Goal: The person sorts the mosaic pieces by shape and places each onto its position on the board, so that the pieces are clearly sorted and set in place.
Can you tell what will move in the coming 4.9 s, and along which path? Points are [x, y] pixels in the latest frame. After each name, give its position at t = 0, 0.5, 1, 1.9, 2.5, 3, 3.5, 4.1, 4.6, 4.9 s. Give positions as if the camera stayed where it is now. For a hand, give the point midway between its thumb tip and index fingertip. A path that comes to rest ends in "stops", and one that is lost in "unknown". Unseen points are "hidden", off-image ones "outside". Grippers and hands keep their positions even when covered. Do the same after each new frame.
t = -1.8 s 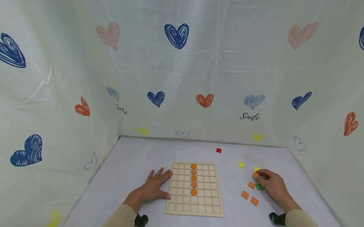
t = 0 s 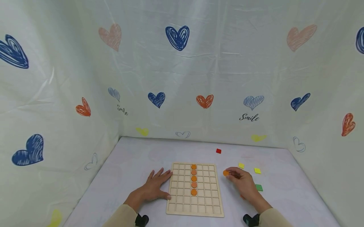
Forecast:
orange round mosaic piece: [226, 173] [217, 177] [209, 183] [196, 198] [195, 200] stops
right hand: [226, 175] [217, 179] [208, 185] [193, 201] [193, 202] [193, 200] [196, 196] [199, 189] [210, 177] [216, 166]

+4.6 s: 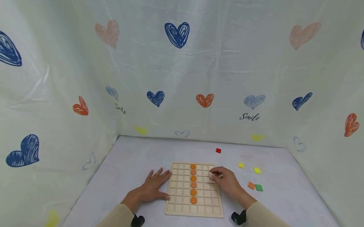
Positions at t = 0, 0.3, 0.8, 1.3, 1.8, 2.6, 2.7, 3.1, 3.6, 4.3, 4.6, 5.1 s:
red square mosaic piece: [218, 150] [218, 150] [218, 150] [218, 150] [218, 150] [217, 157] [216, 157] [216, 155] [214, 157] [209, 161] [205, 163] [202, 165]
right hand: [209, 177] [216, 166] [221, 153] [220, 152] [219, 152] [217, 160] [217, 159] [217, 157] [215, 159] [209, 163] [206, 165] [202, 167]

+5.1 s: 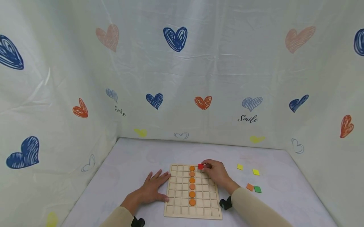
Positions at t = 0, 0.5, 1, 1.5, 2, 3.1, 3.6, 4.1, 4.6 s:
right hand: [201, 169] [198, 170] [197, 170] [197, 170] [199, 169] [207, 164] [221, 161] [237, 162] [242, 168]

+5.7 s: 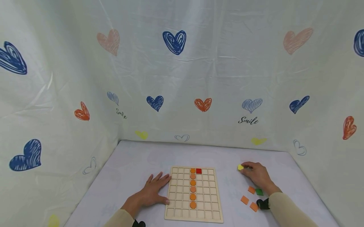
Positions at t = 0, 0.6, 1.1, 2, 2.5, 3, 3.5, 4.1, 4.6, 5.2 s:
yellow square mosaic piece: [241, 167] [233, 164] [223, 164] [209, 167] [202, 171] [200, 173] [199, 175] stops
right hand: [241, 170] [233, 166] [224, 166] [209, 170] [203, 173] [200, 175] [199, 177] stops

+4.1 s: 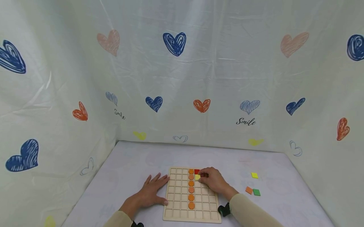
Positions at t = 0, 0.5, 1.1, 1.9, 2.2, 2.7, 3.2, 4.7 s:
right hand: [197, 180] [197, 180] [197, 180] [197, 178] [200, 176] [208, 173] [220, 169] [257, 177]

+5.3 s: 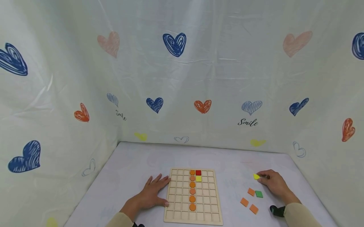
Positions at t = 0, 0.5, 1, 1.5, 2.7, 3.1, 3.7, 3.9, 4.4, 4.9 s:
yellow square mosaic piece: [257, 177] [256, 174] [251, 172] [243, 172] [228, 171] [224, 171] [216, 174] [213, 175] [205, 178] [200, 182]
right hand: [259, 179] [258, 176] [254, 174] [246, 175] [230, 174] [226, 174] [218, 176] [214, 178] [206, 181] [200, 184]

